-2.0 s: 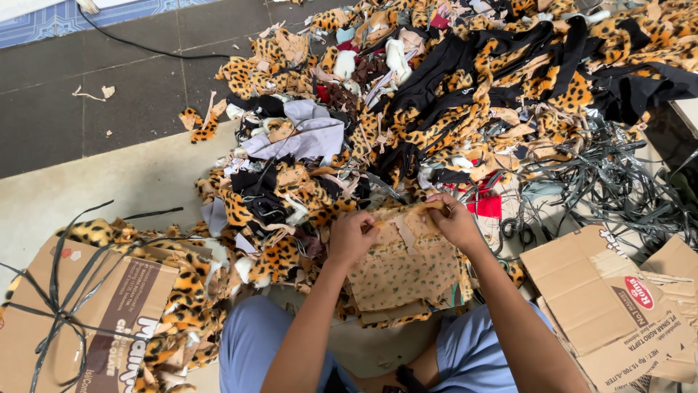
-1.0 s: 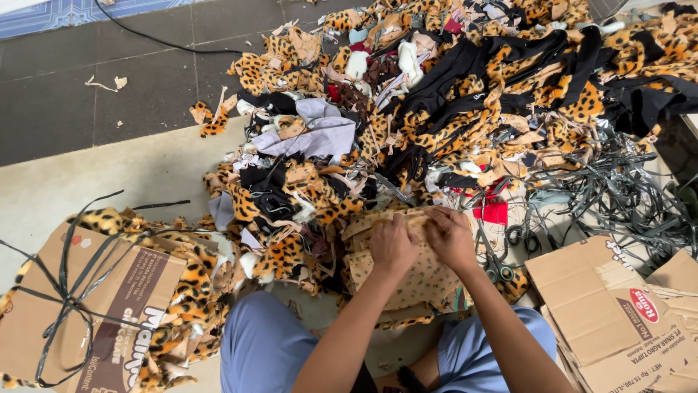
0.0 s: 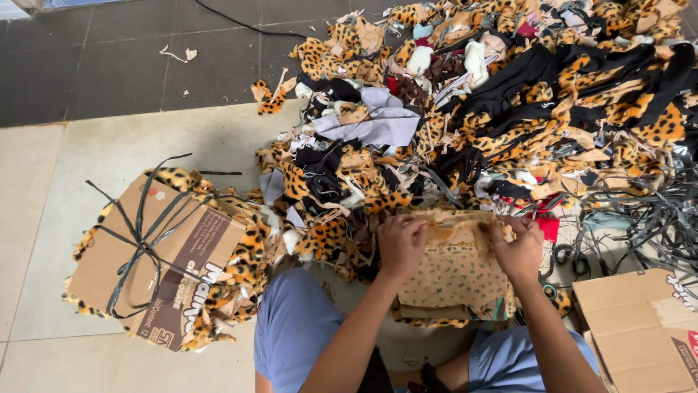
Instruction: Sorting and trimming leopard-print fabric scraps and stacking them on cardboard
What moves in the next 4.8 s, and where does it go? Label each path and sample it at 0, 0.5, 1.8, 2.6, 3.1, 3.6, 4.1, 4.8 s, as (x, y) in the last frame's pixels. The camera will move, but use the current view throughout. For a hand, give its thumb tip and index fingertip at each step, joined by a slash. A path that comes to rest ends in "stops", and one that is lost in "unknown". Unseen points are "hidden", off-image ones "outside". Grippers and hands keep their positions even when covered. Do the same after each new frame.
leopard-print fabric scrap: (384, 196) (371, 201) (335, 243) (342, 185) (372, 182) (341, 163) (370, 181) (443, 234)
left hand: (422, 223)/(425, 227) (378, 211)/(371, 212) (341, 213)/(339, 221) (325, 182)/(331, 179) (366, 194)/(361, 181) (323, 156)/(321, 158) (359, 183)/(350, 179) (440, 254)/(434, 247)
right hand: (494, 227)/(500, 219) (390, 220)/(383, 192) (396, 179)/(399, 171) (349, 193)/(345, 178) (367, 206)/(394, 185) (385, 176)/(384, 172) (391, 214)/(391, 190) (464, 258)/(473, 225)

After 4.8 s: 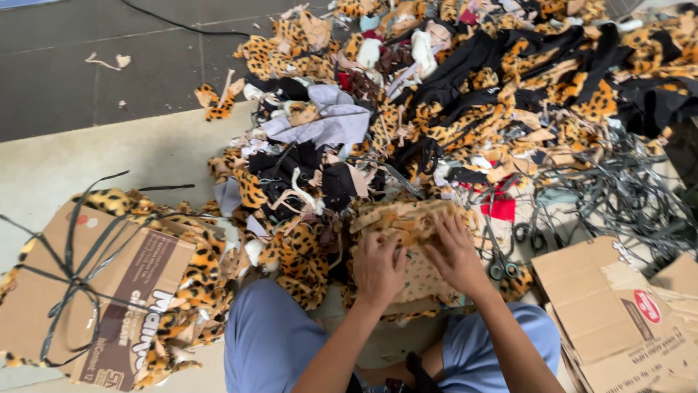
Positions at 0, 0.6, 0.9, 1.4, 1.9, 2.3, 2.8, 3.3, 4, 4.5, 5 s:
ragged tan and orange fabric scrap: hidden hidden hidden (327, 195) (343, 186) (356, 203) (392, 229) (408, 238) (406, 236) (410, 235) (420, 236)
bunch of pink, grey and white fabric strips: hidden hidden (309, 206) (311, 207) (305, 201) (324, 212) (306, 214) (335, 245) (342, 236) (370, 240) (370, 240)
left hand: (403, 248)/(397, 241) (327, 171)/(316, 175) (296, 176)/(291, 184) (325, 216)/(325, 213) (284, 180)/(287, 168) (319, 212)/(301, 187) (290, 204)/(291, 194) (340, 230)/(332, 229) (341, 232)/(345, 225) (393, 250)/(391, 250) (398, 249)/(387, 241)
right hand: (427, 249)/(432, 216) (368, 217)/(360, 204) (335, 225)/(345, 196) (332, 187)/(339, 180) (352, 177)/(352, 175) (357, 193)/(355, 185) (408, 210)/(405, 200) (434, 245)/(433, 230) (419, 237)/(418, 234) (422, 232)/(423, 219) (414, 267)/(426, 234)

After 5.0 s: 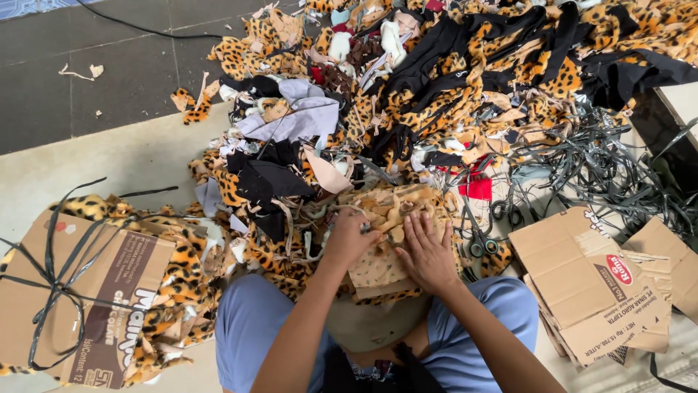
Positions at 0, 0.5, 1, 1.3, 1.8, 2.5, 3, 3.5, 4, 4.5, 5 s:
dark-handled scissors: (478, 234) (478, 234) (478, 234) (478, 234) (478, 234) (478, 234) (478, 234) (477, 236) (477, 238) (395, 295) (369, 264)
ragged tan and orange fabric scrap: (397, 218) (379, 229) stops
bunch of pink, grey and white fabric strips: (351, 227) (303, 236) (330, 231) (337, 231) (404, 239) (401, 240) (376, 250) (397, 246) (395, 243) stops
left hand: (379, 233)/(368, 227) (302, 229)/(307, 220) (319, 228)/(343, 207) (354, 264)/(333, 213) (383, 257)/(379, 252) (371, 257)/(374, 248) (355, 263)/(353, 252) (357, 268)/(347, 248) (350, 259)/(342, 248) (354, 250)/(358, 248) (357, 247)/(359, 253)
right hand: (395, 249)/(404, 216) (299, 248)/(306, 198) (328, 222)/(340, 184) (333, 224)/(339, 192) (411, 222)/(423, 228) (407, 255)/(418, 225) (374, 249)/(371, 226) (456, 228)/(461, 220) (472, 245)/(485, 239) (405, 302)/(391, 310) (373, 266)/(367, 278)

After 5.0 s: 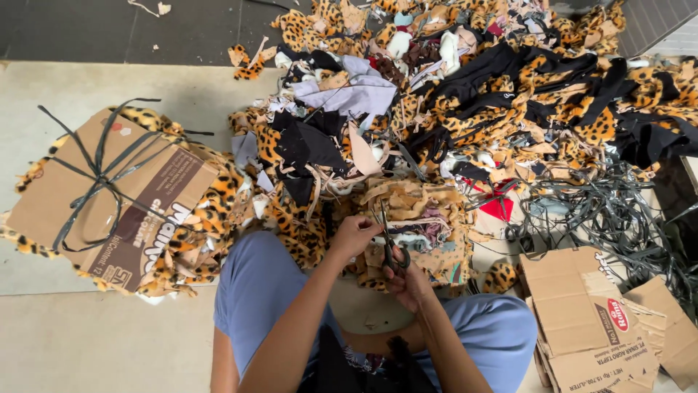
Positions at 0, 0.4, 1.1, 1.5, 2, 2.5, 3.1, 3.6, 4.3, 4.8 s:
dark-handled scissors: (389, 245) (389, 249) (399, 250) (396, 292) (389, 264) (386, 253) (386, 250) (388, 249) (485, 245) (490, 249)
bunch of pink, grey and white fabric strips: (416, 230) (418, 232) (424, 228) (421, 225) (427, 225) (426, 226) (428, 227) (428, 228) (434, 224) (431, 221)
left hand: (380, 227)/(380, 233) (381, 229)/(380, 235) (377, 222)/(376, 224) (376, 232)/(372, 232) (380, 231)/(376, 232) (378, 231)/(376, 230) (382, 232)/(372, 227) (380, 235)/(374, 231) (402, 217)/(406, 213) (373, 240)/(374, 224)
right hand: (393, 247)/(382, 258) (390, 250)/(380, 262) (403, 251)/(385, 263) (405, 298)/(388, 307) (396, 269)/(379, 278) (386, 261)/(376, 268) (388, 251)/(373, 261) (385, 253)/(378, 260) (477, 258)/(487, 262) (461, 231)/(470, 220)

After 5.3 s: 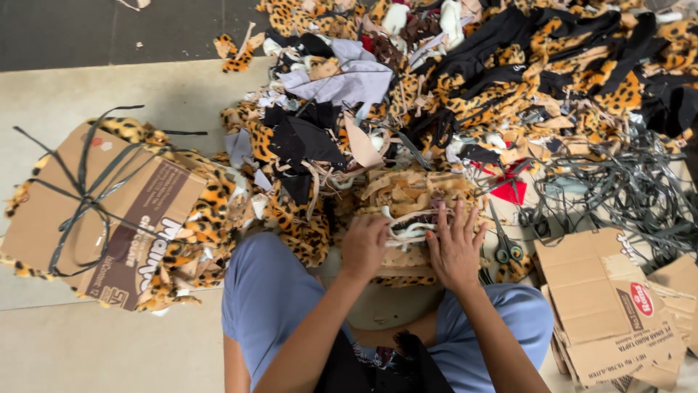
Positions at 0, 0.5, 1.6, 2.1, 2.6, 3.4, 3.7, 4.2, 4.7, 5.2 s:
bunch of white and tan fabric scraps: hidden hidden (347, 186) (455, 185) (440, 214) (440, 208) (435, 194) (438, 196) (451, 205) (443, 203)
left hand: (384, 230)/(389, 224) (368, 210)/(372, 207) (353, 195)/(354, 180) (451, 211)/(454, 189) (421, 236)/(427, 204) (427, 231)/(427, 216) (382, 183)/(387, 178) (362, 166)/(355, 164) (386, 200)/(390, 195) (376, 203)/(379, 202)
right hand: (429, 232)/(441, 204) (394, 222)/(397, 198) (393, 219)/(397, 177) (434, 204)/(437, 193) (451, 232)/(449, 198) (450, 204)/(454, 181) (406, 204)/(414, 180) (398, 213)/(407, 188) (502, 256)/(507, 253) (501, 231)/(501, 236)

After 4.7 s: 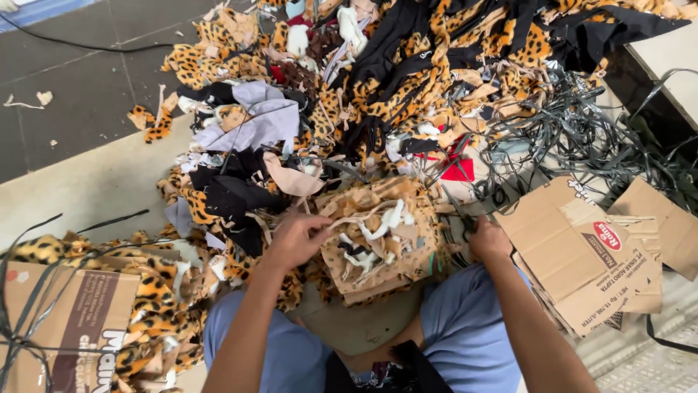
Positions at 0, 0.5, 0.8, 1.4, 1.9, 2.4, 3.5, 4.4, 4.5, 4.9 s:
dark-handled scissors: (467, 221) (457, 219) (394, 264) (341, 244) (339, 248) (371, 244) (456, 208) stops
bunch of white and tan fabric scraps: (385, 221) (380, 219) (382, 221) (380, 221) (378, 222) (383, 218) (371, 220) (367, 224) stops
left hand: (330, 229)/(335, 222) (324, 234)/(329, 230) (327, 228)/(329, 227) (328, 226)/(332, 231) (328, 229)/(332, 234) (302, 227)/(292, 216) (364, 235)/(362, 216) (342, 229)/(345, 218) (310, 233)/(315, 225) (269, 258)/(270, 250)
right hand: (473, 234)/(477, 229) (457, 216)/(460, 220) (386, 270)/(388, 272) (339, 244)/(337, 260) (337, 246)/(333, 264) (359, 245)/(358, 248) (376, 229)/(375, 203) (369, 254)/(371, 221) (371, 246)/(373, 216) (349, 226)/(349, 209)

